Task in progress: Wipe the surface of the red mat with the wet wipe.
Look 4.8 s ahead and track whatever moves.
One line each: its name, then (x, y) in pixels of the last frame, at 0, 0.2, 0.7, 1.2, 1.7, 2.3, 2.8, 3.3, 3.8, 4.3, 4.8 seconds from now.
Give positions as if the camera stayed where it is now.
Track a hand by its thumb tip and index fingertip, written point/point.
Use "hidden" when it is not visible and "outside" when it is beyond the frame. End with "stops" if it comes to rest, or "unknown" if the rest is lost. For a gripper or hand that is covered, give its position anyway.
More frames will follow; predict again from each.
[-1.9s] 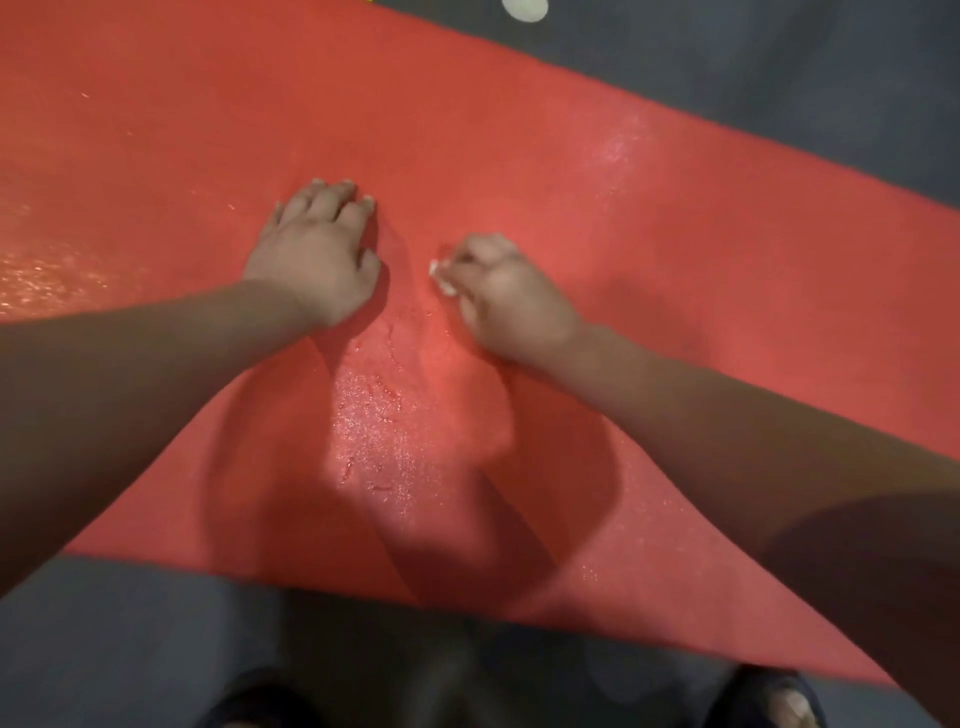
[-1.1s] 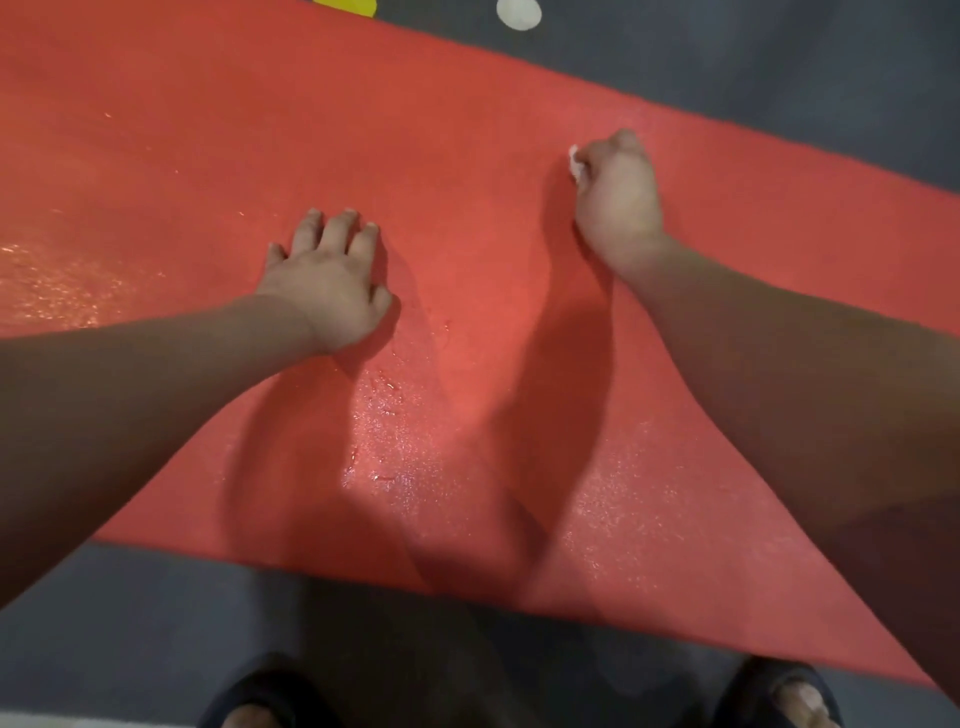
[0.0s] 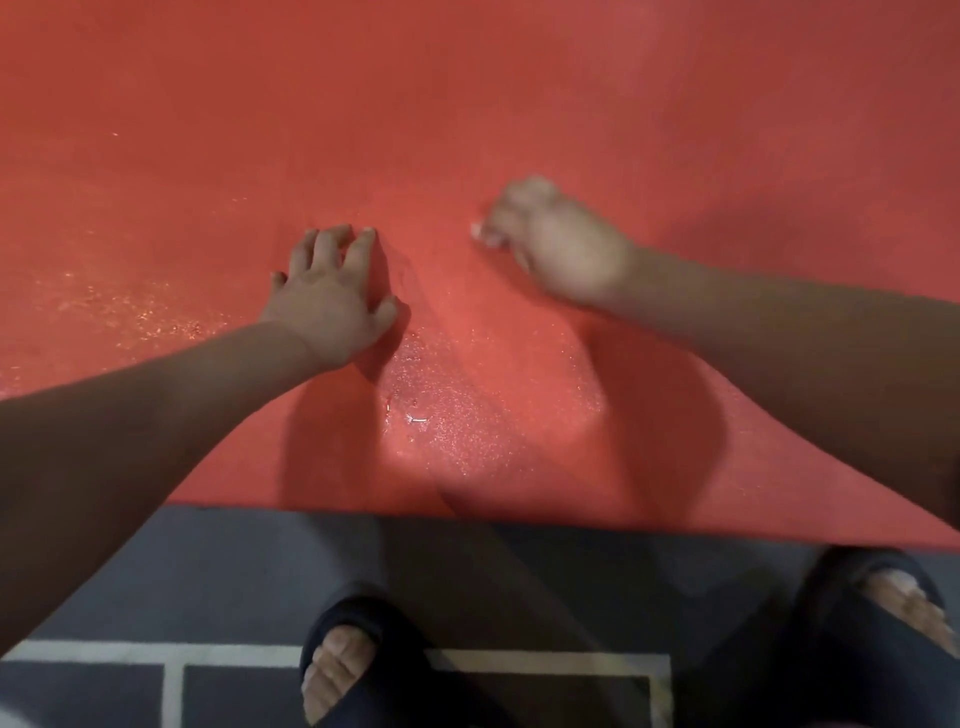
white wet wipe: (483, 234) (480, 193) (482, 255) (491, 288) (497, 350) (545, 372) (566, 428) (441, 486) (403, 503) (387, 428) (366, 432)
left hand: (393, 297)/(363, 226) (392, 302)/(364, 231) (386, 325)/(360, 243) (398, 357)/(365, 262) (405, 358)/(366, 265) (404, 358)/(365, 266) (403, 357)/(364, 269) (342, 346)/(339, 282) (336, 357)/(327, 291) (328, 352)/(326, 293) (318, 348)/(322, 294)
right hand: (493, 235)/(489, 243) (506, 199)/(491, 211) (494, 253)/(496, 260) (491, 280)/(503, 281) (499, 347)/(504, 339) (553, 370)/(546, 364) (575, 430)/(564, 427) (455, 484)/(450, 480) (414, 495)/(418, 490) (401, 424)/(402, 422) (390, 426)/(392, 425)

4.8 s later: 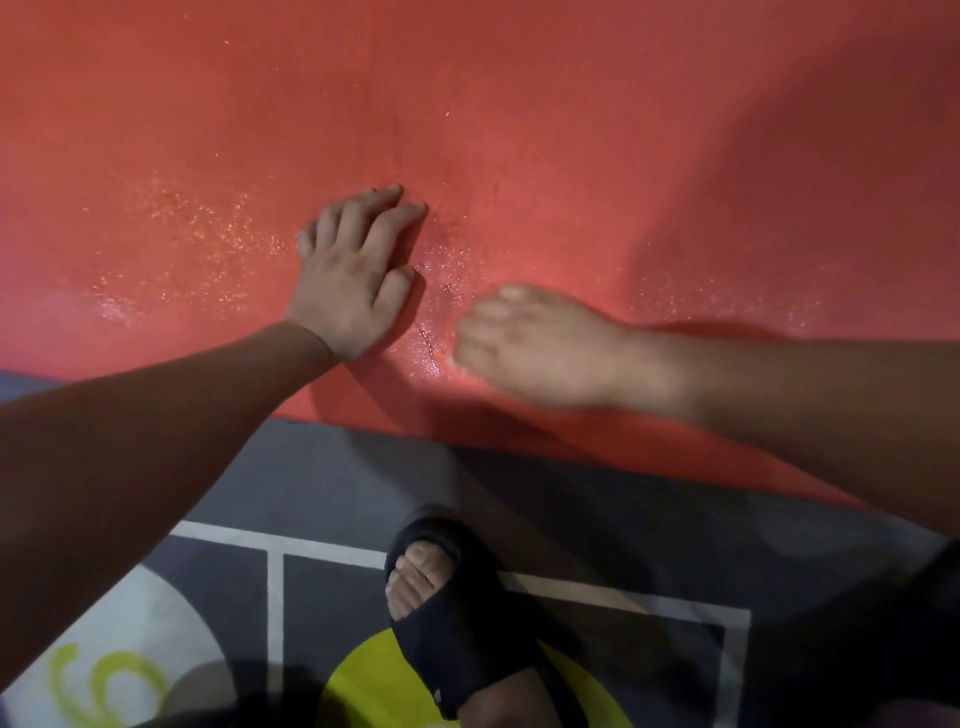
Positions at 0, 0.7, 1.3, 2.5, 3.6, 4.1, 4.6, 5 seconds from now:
white wet wipe: (454, 363) (404, 351) (420, 404) (433, 140) (549, 81) (587, 90) (649, 123) (710, 104)
left hand: (405, 270)/(410, 210) (358, 249)/(353, 191) (357, 251)/(354, 196) (340, 195)/(357, 155) (372, 179)/(370, 160) (408, 178)/(407, 138) (418, 178)/(420, 128) (413, 182)/(417, 127)
right hand: (479, 358)/(481, 358) (435, 356)/(430, 348) (449, 399)/(451, 399) (465, 137)/(444, 129) (573, 98)/(570, 84) (607, 98)/(614, 96) (661, 125)/(671, 134) (727, 99)/(728, 115)

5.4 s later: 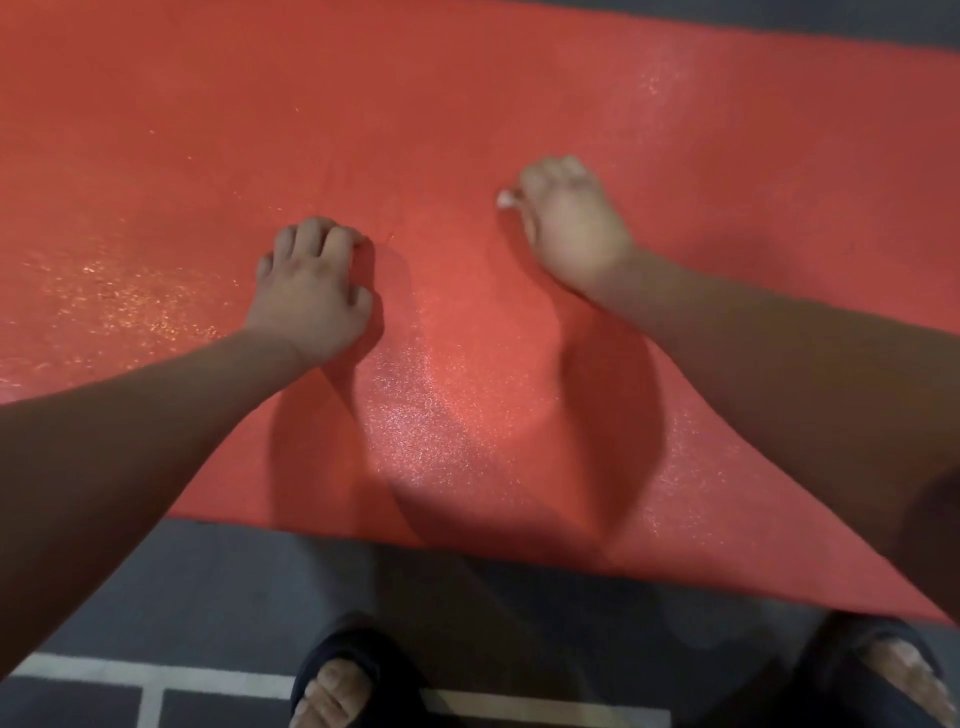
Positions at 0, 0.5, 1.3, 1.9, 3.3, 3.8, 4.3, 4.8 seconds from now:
white wet wipe: (507, 200) (558, 137) (506, 139) (449, 87) (378, 290) (364, 384) (477, 523) hidden
left hand: (359, 294)/(356, 251) (366, 271)/(350, 207) (352, 225)/(345, 193) (335, 201)/(328, 177) (305, 271)/(287, 245) (289, 327)/(279, 276) (305, 463)/(312, 412) unknown
right hand: (512, 194)/(527, 198) (560, 128)/(579, 136) (514, 142)/(523, 145) (458, 85)/(475, 96) (388, 286)/(393, 285) (375, 378)/(382, 380) (493, 534)/(499, 527) unknown

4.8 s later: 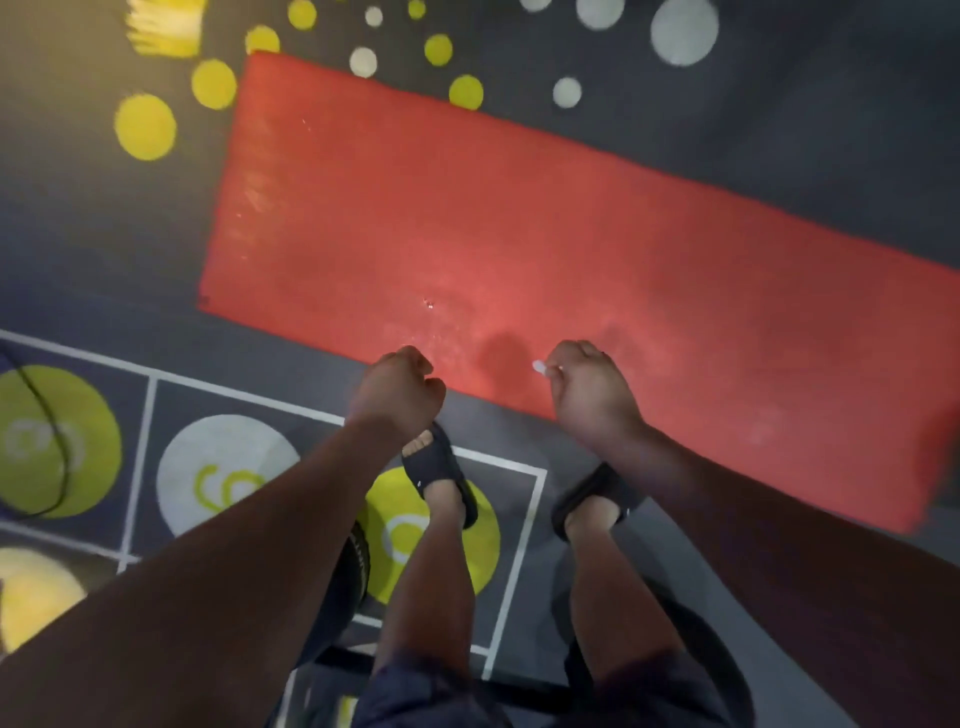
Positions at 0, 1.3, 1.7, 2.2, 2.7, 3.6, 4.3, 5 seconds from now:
white wet wipe: (540, 366) hidden hidden hidden hidden outside (379, 275) (383, 323)

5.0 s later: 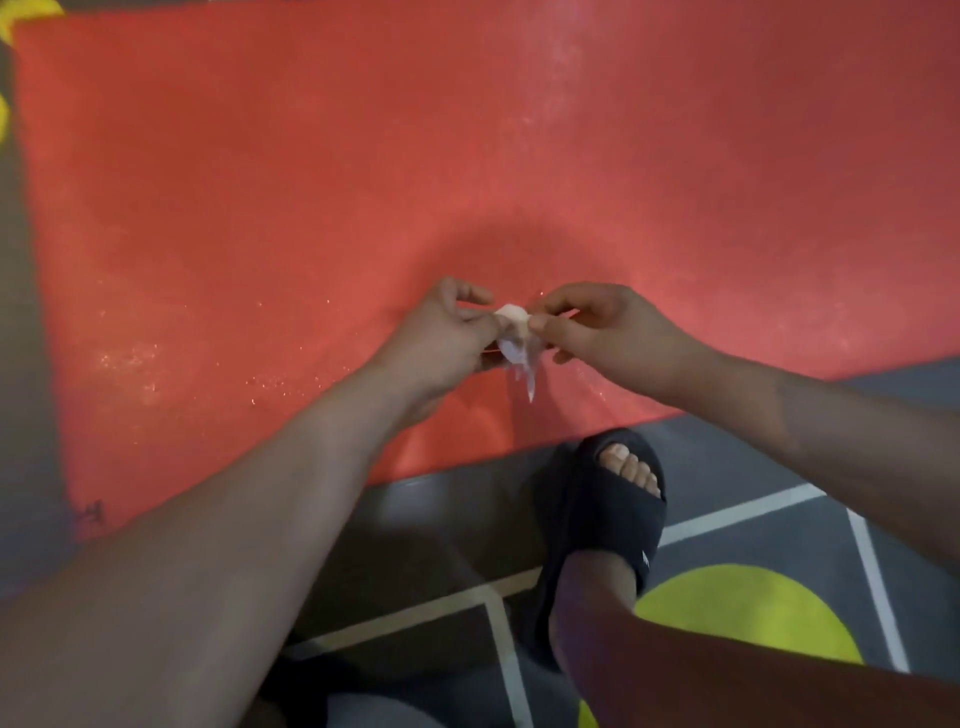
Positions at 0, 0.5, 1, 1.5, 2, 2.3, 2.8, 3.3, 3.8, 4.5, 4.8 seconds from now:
white wet wipe: (516, 338) (592, 326) (581, 330) (560, 294) (533, 281) (513, 316) (545, 228) (524, 189) (516, 197) (516, 412) (516, 414)
left hand: (502, 328)/(494, 306) (482, 375)/(478, 334) (466, 421)/(446, 301) (460, 417)/(448, 302) (460, 418)/(447, 303) (459, 418)/(446, 302) (457, 418)/(446, 302) (459, 417)/(444, 300) (457, 416)/(444, 299) (468, 440)/(450, 338) (463, 439)/(444, 335)
right hand: (534, 326)/(530, 331) (608, 304)/(592, 296) (588, 324)/(577, 325) (572, 293)/(559, 291) (550, 277)/(542, 271) (527, 320)/(521, 312) (560, 230)/(552, 224) (544, 191)/(534, 191) (527, 199)/(523, 203) (527, 429)/(518, 415) (522, 424)/(525, 423)

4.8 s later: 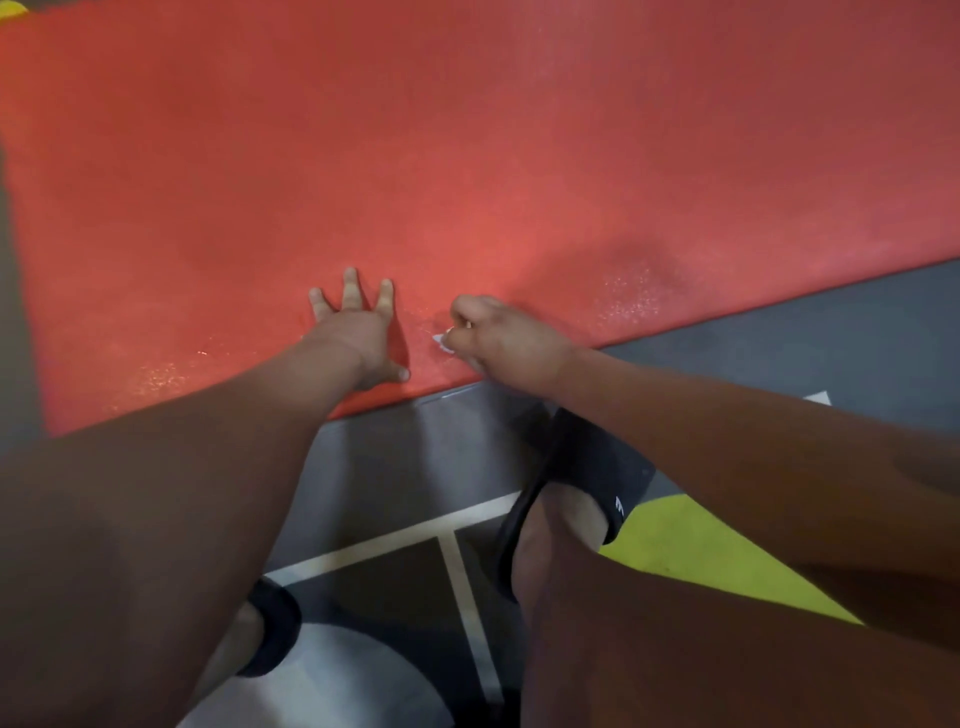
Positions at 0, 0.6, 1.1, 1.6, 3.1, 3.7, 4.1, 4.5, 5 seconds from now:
white wet wipe: (444, 341) (461, 249) (471, 235) (430, 285) (397, 321) (566, 326) (556, 322) (654, 247) (664, 218)
left hand: (406, 376)/(383, 277) (402, 374)/(382, 277) (386, 384)/(359, 284) (377, 388)/(355, 285) (366, 392)/(346, 284) (477, 344)/(451, 258) (492, 353)/(476, 265) stops
right hand: (449, 349)/(456, 350) (474, 257)/(478, 267) (483, 243)/(486, 249) (438, 295)/(444, 284) (404, 326)/(420, 327) (584, 324)/(572, 324) (573, 328)/(579, 338) (667, 268)/(667, 269) (672, 228)/(675, 239)

